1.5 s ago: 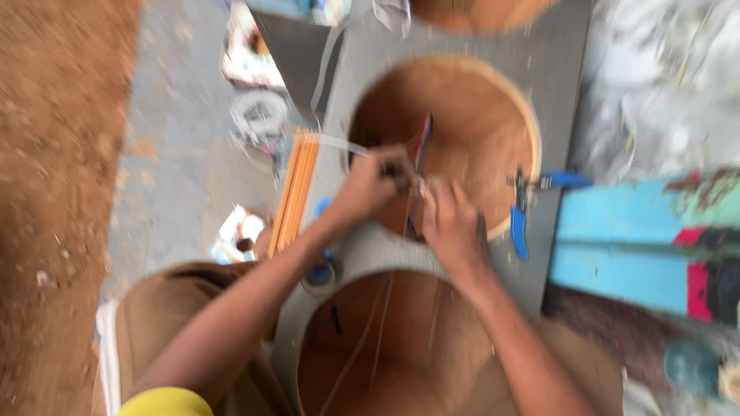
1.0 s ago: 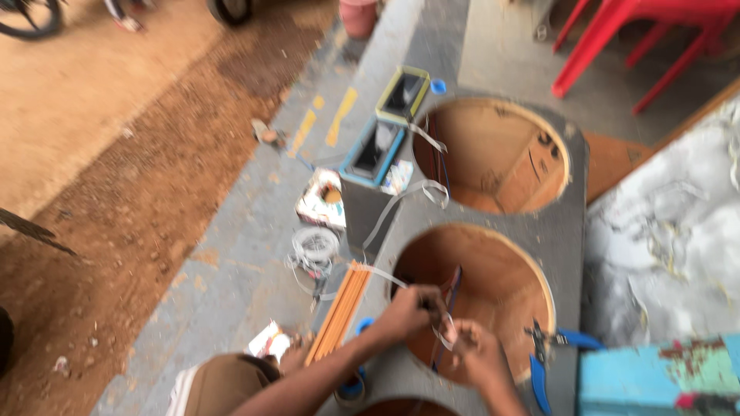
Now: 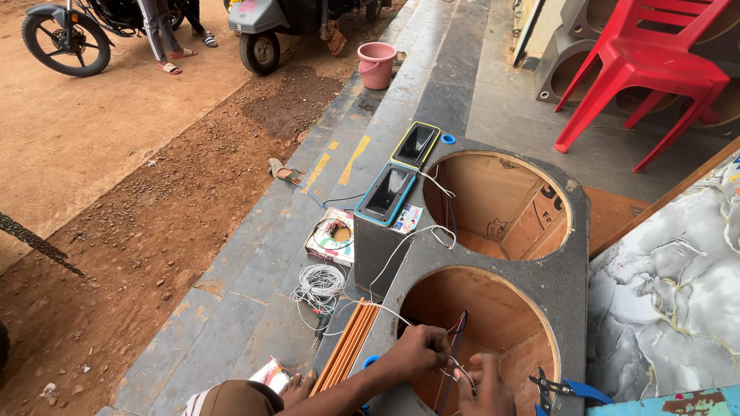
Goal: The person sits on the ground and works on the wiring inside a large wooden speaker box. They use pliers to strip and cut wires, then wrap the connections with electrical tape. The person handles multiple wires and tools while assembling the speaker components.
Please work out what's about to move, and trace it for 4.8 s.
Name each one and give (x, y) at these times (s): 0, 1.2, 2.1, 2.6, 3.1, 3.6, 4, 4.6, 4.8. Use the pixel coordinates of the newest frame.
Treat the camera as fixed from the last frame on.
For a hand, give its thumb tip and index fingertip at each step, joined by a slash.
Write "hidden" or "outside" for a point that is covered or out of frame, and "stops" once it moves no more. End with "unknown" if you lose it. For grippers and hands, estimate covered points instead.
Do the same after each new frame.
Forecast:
white wire: (407, 322) (401, 323) (403, 327) (404, 327) (405, 326) (406, 327) (405, 328) (412, 331) (422, 327)
right hand: (459, 373)/(475, 362) (463, 368)/(455, 375) (457, 378)/(452, 382) (458, 376)/(462, 376) (458, 380)/(460, 373) (463, 371)/(465, 383) (458, 371)/(460, 380) (464, 375)/(469, 374) (470, 369)/(474, 371)

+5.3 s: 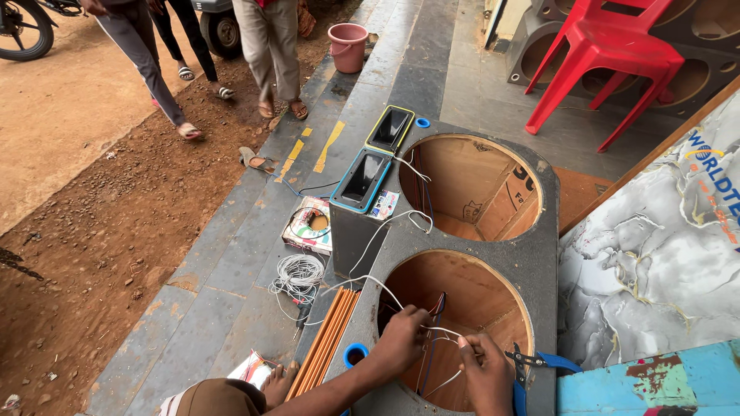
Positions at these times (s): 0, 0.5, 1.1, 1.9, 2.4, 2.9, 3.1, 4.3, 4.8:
white wire: (399, 304) (382, 318) (422, 319) (416, 305) (404, 304) (407, 309) (394, 314) (392, 316) (382, 307)
left hand: (422, 339)/(429, 324) (415, 343)/(412, 318) (420, 314)/(410, 293) (430, 320)/(424, 317) (435, 344)/(441, 341) (458, 351)/(455, 351) (445, 342)/(440, 340) (427, 351)/(427, 352) (407, 343)/(413, 353)
right hand: (461, 341)/(463, 343) (471, 338)/(472, 344) (465, 326)/(464, 329) (464, 334)/(463, 337) (460, 338)/(464, 340) (448, 351)/(451, 342) (440, 349)/(441, 351) (441, 354)/(440, 342) (434, 352)/(433, 347)

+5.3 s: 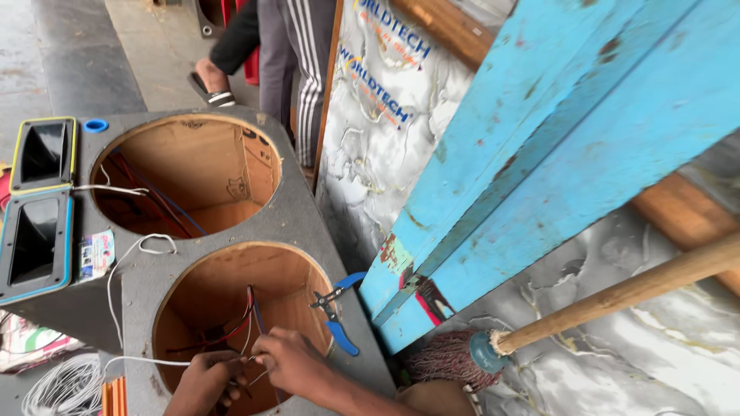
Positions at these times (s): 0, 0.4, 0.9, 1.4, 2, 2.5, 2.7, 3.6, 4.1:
white wire: (180, 364) (182, 359) (174, 361) (196, 350) (195, 353) (191, 360) (190, 361) (193, 348) (194, 356)
left hand: (238, 362)/(245, 366) (240, 358)/(247, 361) (243, 349)/(245, 352) (246, 344)/(244, 343) (244, 348)/(244, 346) stops
right hand: (263, 359)/(257, 354) (256, 358)/(257, 356) (258, 353)/(262, 351) (255, 346)/(256, 353) (258, 355)/(263, 352) (251, 359)/(254, 343) (253, 357)/(255, 351) (253, 353)/(256, 358) (254, 360)/(256, 353)

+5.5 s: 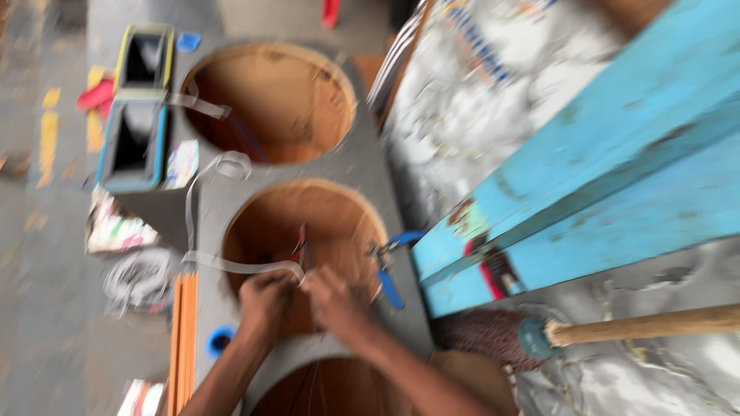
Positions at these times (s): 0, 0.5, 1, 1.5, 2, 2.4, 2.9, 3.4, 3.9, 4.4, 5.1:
white wire: (257, 268) (269, 266) (270, 265) (267, 266) (268, 265) stops
left hand: (292, 280)/(296, 280) (306, 276)/(308, 274) stops
right hand: (313, 292)/(307, 284) (313, 290)/(318, 283) (323, 276)/(321, 284) (316, 283)/(319, 279) (316, 285)/(324, 280) (317, 280)/(320, 280) (320, 281)/(321, 285) (316, 282)/(322, 278) (316, 285)/(325, 272) (320, 282)/(316, 288) (329, 275)/(330, 280)

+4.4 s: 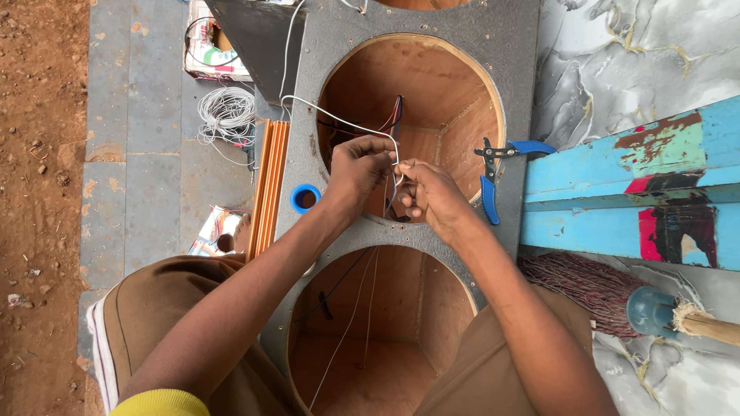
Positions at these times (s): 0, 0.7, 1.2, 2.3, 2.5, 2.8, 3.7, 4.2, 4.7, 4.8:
left hand: (391, 155)/(394, 150) (391, 153)/(394, 148) (391, 153)/(394, 145) (377, 156)/(377, 146) (375, 168)/(376, 161) (384, 165)/(384, 160) (383, 165)/(378, 159) (388, 179)/(385, 180) (381, 174)/(383, 174) (385, 162)/(384, 162)
right hand: (403, 166)/(396, 172) (413, 161)/(412, 167) (403, 164)/(406, 160) (411, 155)/(407, 156) (403, 162)/(403, 156) (396, 164)/(397, 160) (406, 154)/(404, 156) (406, 155)/(410, 157) (418, 149)/(415, 135) (419, 143)/(412, 130)

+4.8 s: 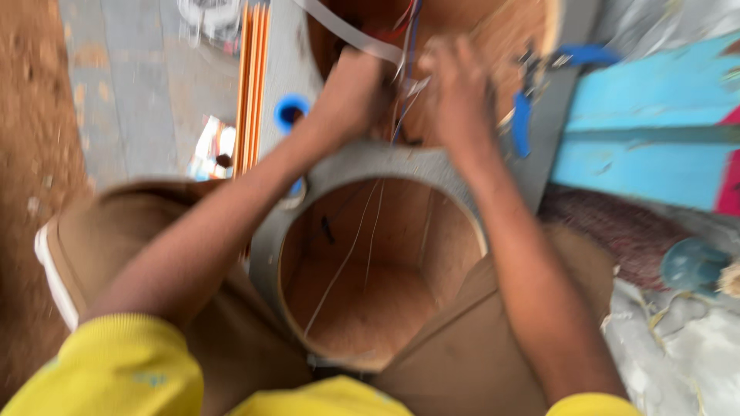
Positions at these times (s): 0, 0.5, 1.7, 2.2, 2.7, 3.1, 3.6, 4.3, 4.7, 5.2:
white wire: (361, 42) (377, 74) (301, 63) (301, 63) (301, 63) hidden hidden (296, 35) (311, 31) (291, 71)
roll of black electrical tape: (291, 193) (308, 190) (363, 180) (280, 132) hidden hidden hidden (290, 191) stops
piece of black tape: hidden hidden hidden hidden hidden hidden hidden (426, 111) (413, 93) (429, 87)
left hand: (395, 84)/(394, 85) (306, 172)/(284, 150) (392, 214)/(362, 168) (308, 152)/(303, 116) (422, 99)/(387, 77) (333, 24)/outside (322, 144)/(338, 106) (345, 100)/(346, 98) (356, 107)/(354, 105) (389, 102)/(389, 98)
right hand: (438, 63)/(432, 44) (425, 103)/(434, 78) (395, 132)/(400, 96) (384, 125)/(383, 99) (368, 141)/(365, 151) (365, 146)/(356, 173) (530, 66)/(494, 82) (422, 89)/(437, 35) (418, 93)/(422, 69) (436, 88)/(444, 67)

